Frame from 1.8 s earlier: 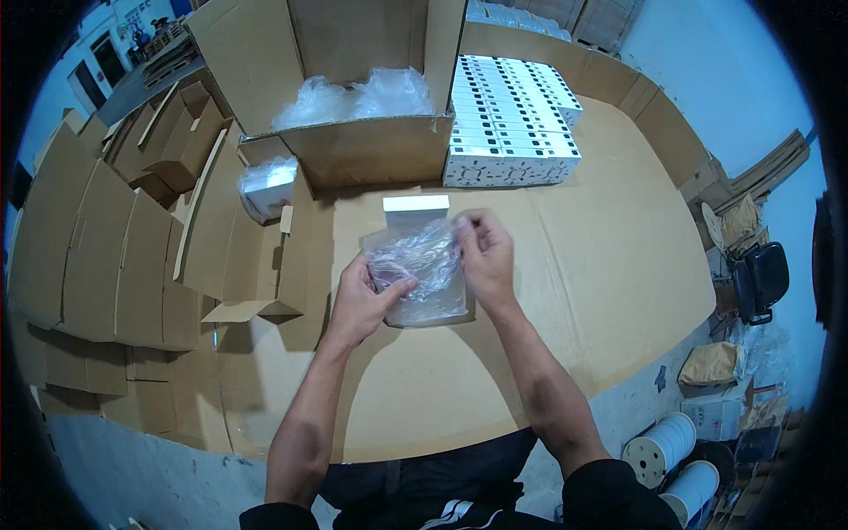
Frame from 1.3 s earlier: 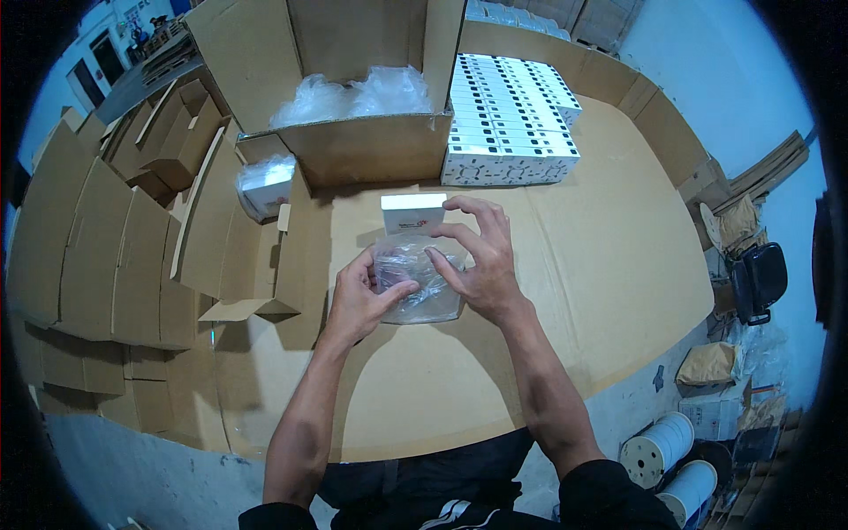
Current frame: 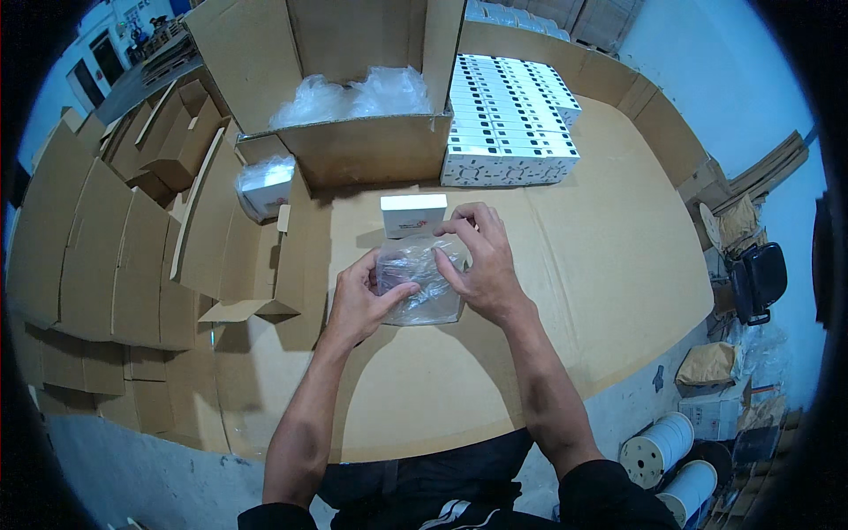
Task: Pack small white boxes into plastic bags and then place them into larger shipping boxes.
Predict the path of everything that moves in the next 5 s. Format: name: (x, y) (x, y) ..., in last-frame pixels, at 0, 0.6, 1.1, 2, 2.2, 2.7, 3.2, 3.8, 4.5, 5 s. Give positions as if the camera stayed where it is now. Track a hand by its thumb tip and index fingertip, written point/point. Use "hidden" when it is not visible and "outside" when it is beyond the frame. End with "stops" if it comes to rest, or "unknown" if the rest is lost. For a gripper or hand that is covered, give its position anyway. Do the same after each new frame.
clear plastic bag: (419, 281) (420, 284) (414, 281) (414, 271) (416, 272) (410, 266) (412, 270) (408, 273) (409, 287) (401, 271)
small white box with logo: (413, 216) (413, 216) (413, 216) (413, 216) (413, 216) (416, 217) (458, 180) (431, 221) (414, 256) (403, 253)
left hand: (419, 289)/(404, 260) (420, 291)/(407, 263) (413, 286)/(400, 259) (421, 307)/(400, 258) (422, 301)/(398, 254) (418, 296)/(391, 248) (419, 300)/(395, 249) (418, 297)/(393, 255) (403, 262)/(401, 254) (386, 242)/(384, 241)
right hand: (443, 253)/(445, 234) (444, 255)/(448, 240) (444, 264)/(446, 255) (430, 257)/(411, 224) (477, 198)/(467, 168) (437, 228)/(435, 192) (484, 204)/(497, 194) (464, 220)/(476, 206) (440, 236)/(441, 229) (436, 235)/(433, 234)

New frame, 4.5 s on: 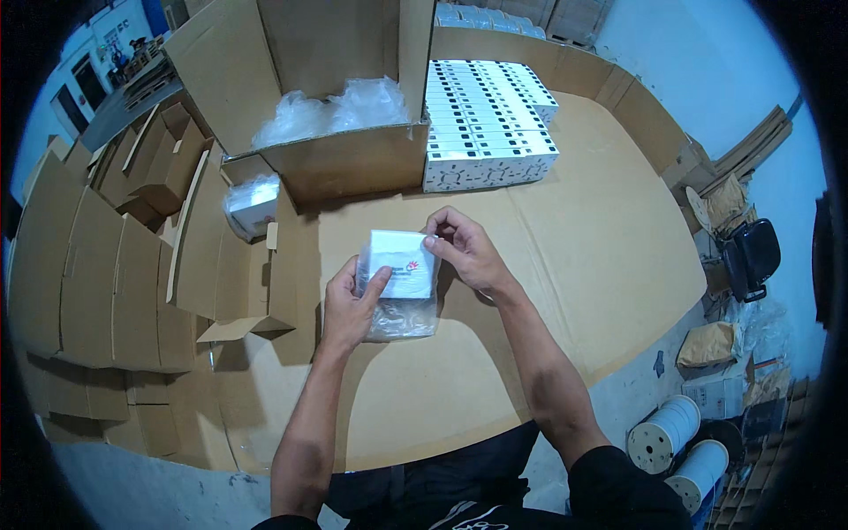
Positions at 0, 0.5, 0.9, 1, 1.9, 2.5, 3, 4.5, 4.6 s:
clear plastic bag: (399, 294) (390, 279) (389, 269) (388, 263) (385, 254) (392, 266) (389, 266) (341, 175) (328, 167)
small white box with logo: (401, 264) (390, 262) (389, 258) (387, 259) (393, 266) (396, 273) (395, 275) (349, 172) (334, 166)
left hand: (391, 270)/(388, 263) (373, 252)/(371, 251) (350, 242)/(355, 220) (346, 242)/(350, 216) (383, 257)/(363, 228) (376, 263)/(370, 265) (374, 260)/(364, 261) (392, 326)/(384, 298) (393, 325)/(384, 298)
right hand: (425, 243)/(426, 236) (422, 242)/(418, 241) (429, 234)/(426, 234) (429, 233)/(426, 232) (412, 253)/(408, 229) (423, 254)/(430, 259) (423, 267)/(416, 253) (395, 181)/(387, 162) (383, 175)/(375, 155)

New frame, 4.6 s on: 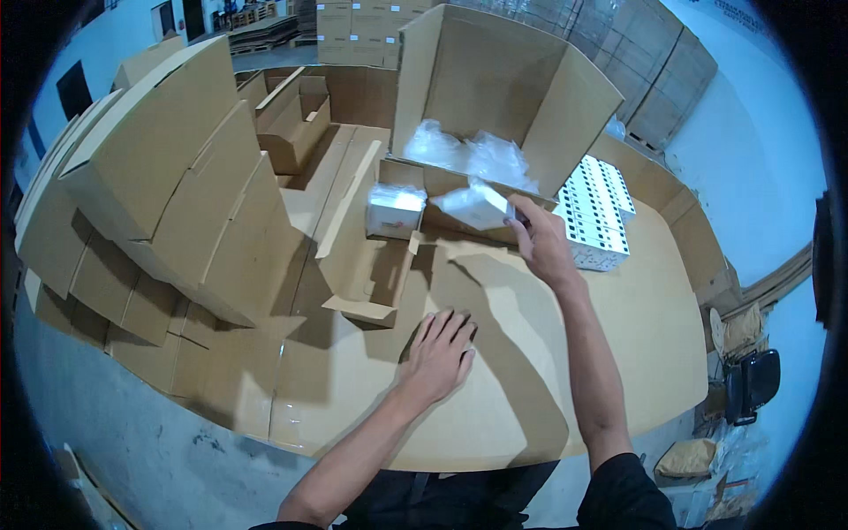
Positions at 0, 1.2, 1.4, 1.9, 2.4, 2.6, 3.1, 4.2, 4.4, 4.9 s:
clear plastic bag: (470, 204) (384, 207) (383, 217) stops
small white box with logo: (478, 205) (389, 213) (385, 226) stops
small white box with logo: hidden hidden hidden hidden hidden hidden (621, 225) (504, 271) (503, 268) (499, 282)
left hand: (469, 351)/(471, 327) (471, 345)/(472, 321) (471, 345)/(471, 321) (461, 346)/(469, 324) (449, 342)/(456, 324) (453, 335)/(457, 318) (449, 337)/(456, 320) (467, 273)/(466, 265) (473, 284)/(465, 258) (466, 296)/(461, 257)
right hand: (509, 228)/(508, 210) (409, 212)/(405, 201) (406, 221)/(403, 213) (524, 234)/(521, 215) (623, 225)/(631, 204) (611, 228)/(621, 205) (618, 233)/(621, 220) (502, 294)/(510, 279) (504, 294)/(514, 277) (501, 302)/(515, 274)

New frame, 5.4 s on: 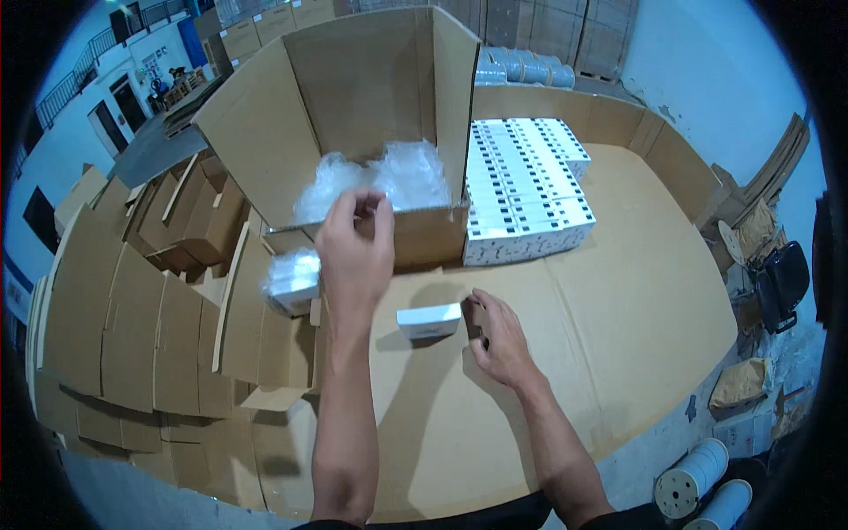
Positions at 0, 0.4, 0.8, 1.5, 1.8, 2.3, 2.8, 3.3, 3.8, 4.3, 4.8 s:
clear plastic bag: hidden hidden (370, 105) (432, 359) (432, 375) (434, 381) (434, 376) (426, 361) (424, 360) (434, 367) (439, 380)
left hand: (386, 201)/(379, 199) (387, 171)/(372, 168) (343, 114)/(335, 117) (412, 345)/(403, 335) (398, 340)/(396, 343) (402, 347)/(384, 341) (384, 341)/(373, 339) (368, 352)/(385, 368) (424, 389)/(420, 375) (428, 397)/(425, 381) (417, 360)/(424, 365)
right hand: (482, 338)/(480, 293) (475, 337)/(472, 296) (478, 333)/(474, 293) (458, 329)/(464, 335) (463, 335)/(463, 339) (455, 345)/(458, 340) (488, 381)/(471, 360) (472, 364)/(467, 362) (464, 354)/(463, 358) (467, 360)/(481, 335) (469, 367)/(472, 362)

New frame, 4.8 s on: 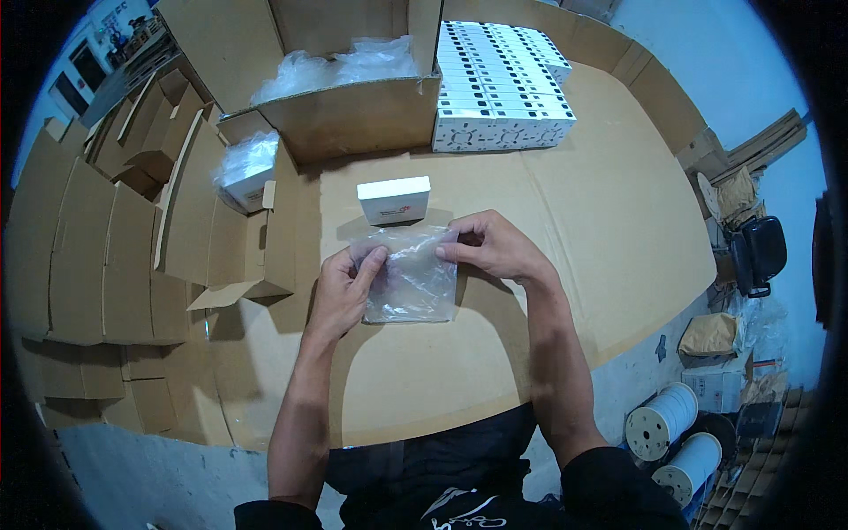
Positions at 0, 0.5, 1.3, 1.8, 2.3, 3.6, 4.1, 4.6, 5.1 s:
small white box with logo: (394, 200) (394, 200) (394, 200) (394, 200) (397, 201) (400, 219) (391, 243) (390, 218) (383, 225)
clear plastic bag: (408, 273) (411, 277) (414, 291) (406, 284) (396, 264) (398, 268) (393, 277) (398, 243) (382, 214)
left hand: (383, 249)/(391, 257) (398, 263)/(394, 254) (408, 302)/(390, 258) (403, 315)/(388, 267) (400, 299)/(379, 254) (397, 288)/(379, 243) (375, 248)/(373, 235) (347, 210)/(363, 202) (325, 204)/(340, 175)
right hand: (441, 257)/(444, 253) (429, 247)/(431, 231) (421, 289)/(408, 263) (415, 291)/(382, 270) (434, 201)/(425, 165) (431, 202)/(438, 189) (417, 207)/(420, 196) (428, 201)/(426, 198) (419, 207)/(424, 184)

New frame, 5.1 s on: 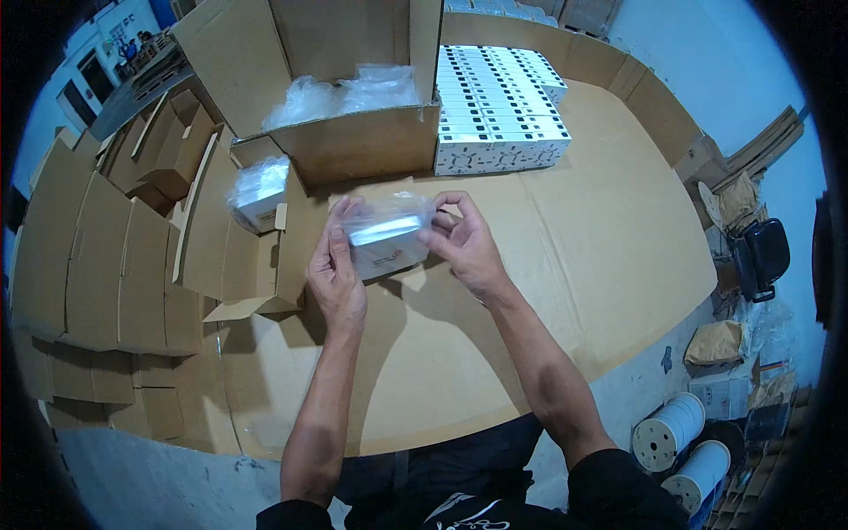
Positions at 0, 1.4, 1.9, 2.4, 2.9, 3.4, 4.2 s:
small white box with logo: (388, 246) (398, 250) (400, 251) (397, 251) (398, 247) (401, 221) (268, 196)
clear plastic bag: (387, 236) (394, 245) (392, 245) (395, 249) (397, 246) (394, 221) (258, 196)
left hand: (334, 226)/(348, 199) (377, 239)/(376, 231) (371, 234)/(357, 247) (356, 229)/(352, 245) (394, 254)/(383, 227) (385, 288)/(372, 260) (387, 305)/(379, 282)
right hand: (421, 229)/(426, 208) (421, 236)/(412, 224) (443, 223)/(447, 223) (419, 247)/(414, 228) (423, 246)/(418, 226) (428, 219)/(418, 205) (302, 183)/(294, 167)

